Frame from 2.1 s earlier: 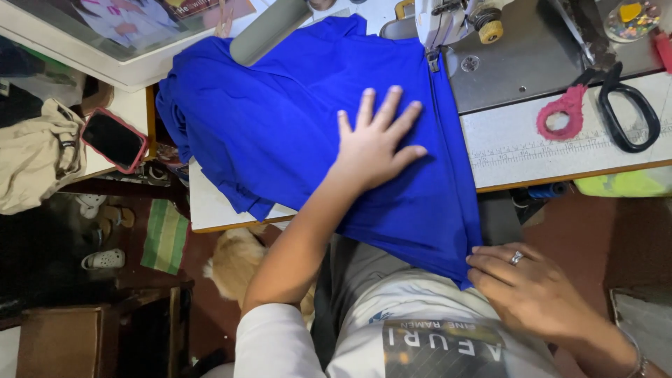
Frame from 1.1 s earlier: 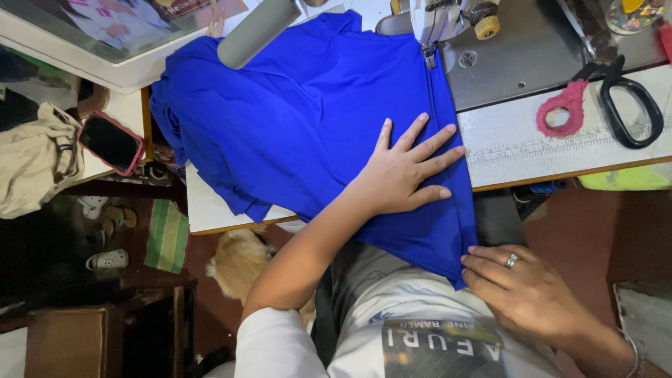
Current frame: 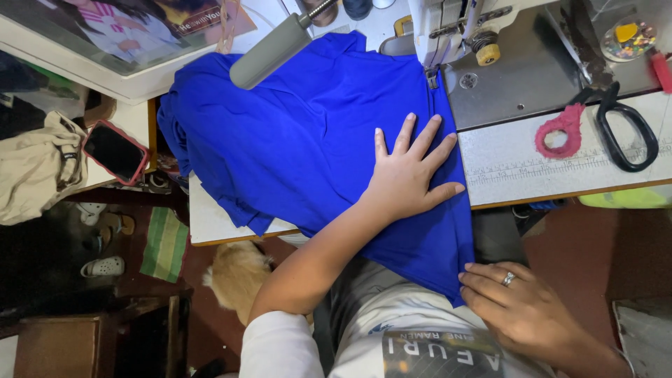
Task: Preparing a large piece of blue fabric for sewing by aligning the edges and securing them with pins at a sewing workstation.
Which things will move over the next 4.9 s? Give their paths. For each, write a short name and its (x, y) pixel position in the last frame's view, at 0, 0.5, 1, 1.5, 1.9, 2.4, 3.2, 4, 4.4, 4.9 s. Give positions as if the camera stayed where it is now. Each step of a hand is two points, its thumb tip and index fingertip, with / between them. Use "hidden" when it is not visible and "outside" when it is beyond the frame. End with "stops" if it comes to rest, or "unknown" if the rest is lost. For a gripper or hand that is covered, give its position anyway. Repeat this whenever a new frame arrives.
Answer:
blue fabric garment: (323, 153) (324, 153) (323, 151) (323, 149) (321, 147) (322, 145) (320, 142) (318, 138) (317, 136) (315, 133)
left hand: (462, 189)/(453, 137) (462, 188)/(454, 135) (462, 183)/(455, 132) (461, 176)/(454, 123) (459, 168)/(450, 115) (459, 154)/(451, 103) (433, 118)/(427, 90) (420, 100)/(423, 77) (419, 93)/(422, 71) (417, 84)/(418, 64)
right hand: (477, 301)/(461, 293) (474, 298)/(461, 291) (476, 296)/(461, 289) (475, 293)/(462, 283) (473, 284)/(461, 277) (486, 273)/(468, 266) (487, 251)/(471, 251) (489, 234)/(471, 234) (487, 227)/(471, 226) (484, 215)/(468, 214)

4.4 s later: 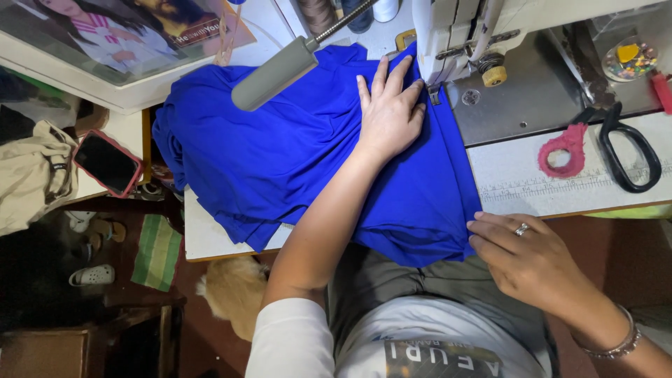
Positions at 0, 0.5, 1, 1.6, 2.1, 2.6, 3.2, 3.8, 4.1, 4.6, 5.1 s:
blue fabric garment: (317, 150) (315, 147) (313, 142) (308, 141) (309, 139) (307, 135) (300, 133) (295, 129) (295, 127) (294, 125) (295, 131)
left hand: (420, 108)/(423, 86) (419, 99)/(419, 79) (417, 88)/(416, 64) (409, 93)/(404, 89) (427, 180)/(439, 150) (424, 167)/(441, 153) (417, 141)/(432, 125) (411, 117)/(424, 104) (408, 108)/(421, 94) (408, 100)/(413, 83) (252, 182)/(183, 110)
right hand: (490, 246)/(474, 245) (487, 233)/(471, 232) (482, 222)/(466, 221) (480, 210)/(463, 210) (479, 205)/(461, 200) (469, 187)/(456, 185) (461, 153)/(449, 159) (452, 136)/(438, 130) (455, 122)/(446, 118) (457, 123)/(443, 108) (424, 173)/(450, 154)

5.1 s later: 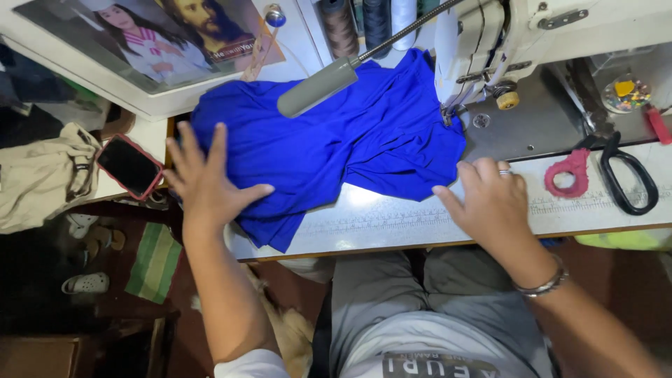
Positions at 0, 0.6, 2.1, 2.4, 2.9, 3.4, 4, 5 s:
blue fabric garment: (320, 145) (285, 160) (359, 198) (392, 203) (354, 187) (351, 187) (375, 202) (365, 191)
left hand: (275, 190)/(218, 120) (118, 116)/(96, 110) (307, 168)/(317, 149) (306, 202)/(283, 200) (413, 260)/(412, 214) (325, 218)/(326, 175) (357, 257)/(366, 243) (455, 283)/(459, 270)
right hand: (438, 190)/(463, 174) (446, 164)/(422, 145) (469, 327)/(434, 278) (475, 331)/(467, 282) (499, 315)/(501, 308) (413, 264)/(412, 246) (485, 310)/(487, 282) (491, 308)/(518, 336)

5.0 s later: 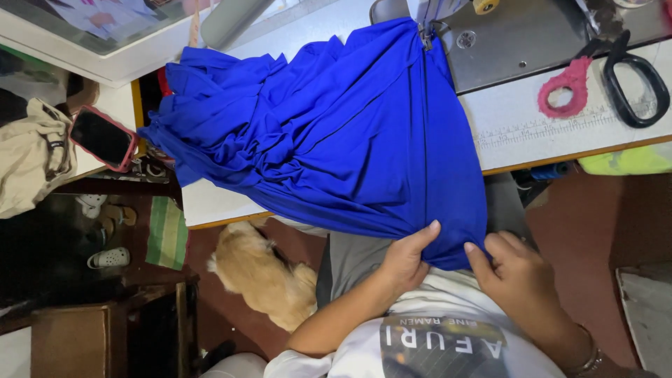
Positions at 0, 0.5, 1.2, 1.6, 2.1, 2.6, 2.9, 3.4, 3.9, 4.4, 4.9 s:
blue fabric garment: (338, 136) (321, 133) (319, 136) (319, 137) (320, 140) (321, 138) (323, 138) stops
left hand: (438, 224)/(444, 211) (442, 235)/(429, 206) (447, 237)/(436, 219) (454, 241)/(440, 218) (454, 248)/(445, 223) (450, 248)/(444, 222) (432, 233)/(426, 212) (444, 241)/(436, 219) (454, 253)/(442, 226) (442, 247)/(432, 219) (435, 243)/(425, 216)
right hand: (473, 245)/(500, 270) (450, 253)/(467, 261) (442, 273)/(456, 255) (457, 237)/(463, 220) (456, 238)/(458, 235) (458, 237)/(460, 245) (450, 241)/(456, 248) (459, 245)/(457, 249) (447, 251)/(453, 256) (459, 261)/(471, 238) (466, 258)/(479, 266)

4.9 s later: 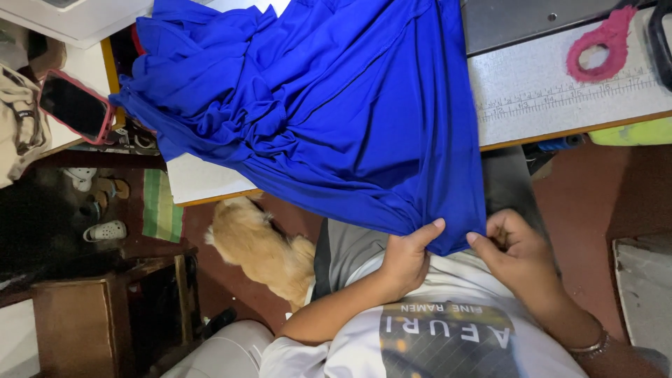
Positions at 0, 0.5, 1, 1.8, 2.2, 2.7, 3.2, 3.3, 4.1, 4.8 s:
left hand: (441, 222)/(430, 192) (447, 231)/(438, 202) (456, 233)/(441, 201) (459, 232)/(445, 200) (441, 219)/(431, 194) (423, 217)/(411, 191) (388, 209)/(414, 186) (405, 210)/(432, 199) (450, 223)/(444, 203) (432, 199)/(440, 185)
right hand: (473, 236)/(486, 244) (466, 246)/(466, 245) (460, 259)/(463, 261) (463, 231)/(469, 239) (469, 233)/(476, 244) (465, 237)/(472, 246) (464, 236)/(470, 247) (464, 237)/(470, 246) (465, 233)/(467, 239) (470, 225)/(479, 226)

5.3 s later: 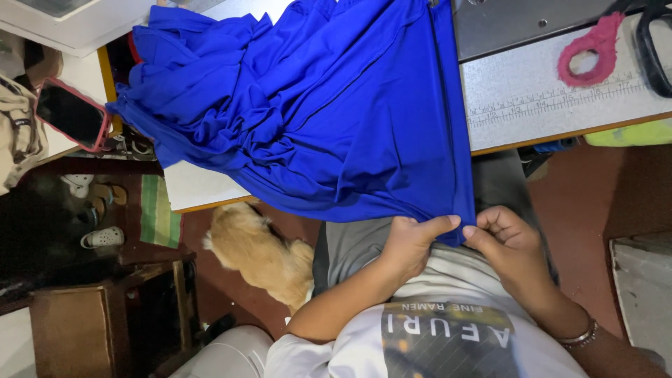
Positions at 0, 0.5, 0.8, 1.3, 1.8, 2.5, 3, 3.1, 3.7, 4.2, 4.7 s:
blue fabric garment: (317, 112) (315, 113) (313, 111) (309, 126) (305, 119) (313, 113) (312, 113) (310, 112) (308, 114) (310, 111) (304, 104)
left hand: (458, 220)/(448, 203) (452, 221)/(438, 195) (452, 223)/(438, 188) (429, 298)/(437, 276) (357, 122)/(343, 83) (433, 56)/(429, 15) (433, 75)/(429, 14) (426, 83)/(427, 17) (438, 90)/(450, 68) (445, 153)/(439, 136) (392, 179)/(419, 161)
right hand: (467, 229)/(475, 233) (467, 231)/(468, 235) (472, 216)/(468, 204) (472, 223)/(460, 218) (463, 226)/(452, 220) (465, 223)/(453, 217) (468, 227)/(455, 217) (472, 223)/(458, 214) (472, 223)/(458, 213) (475, 212)/(457, 203) (452, 219)/(441, 210)

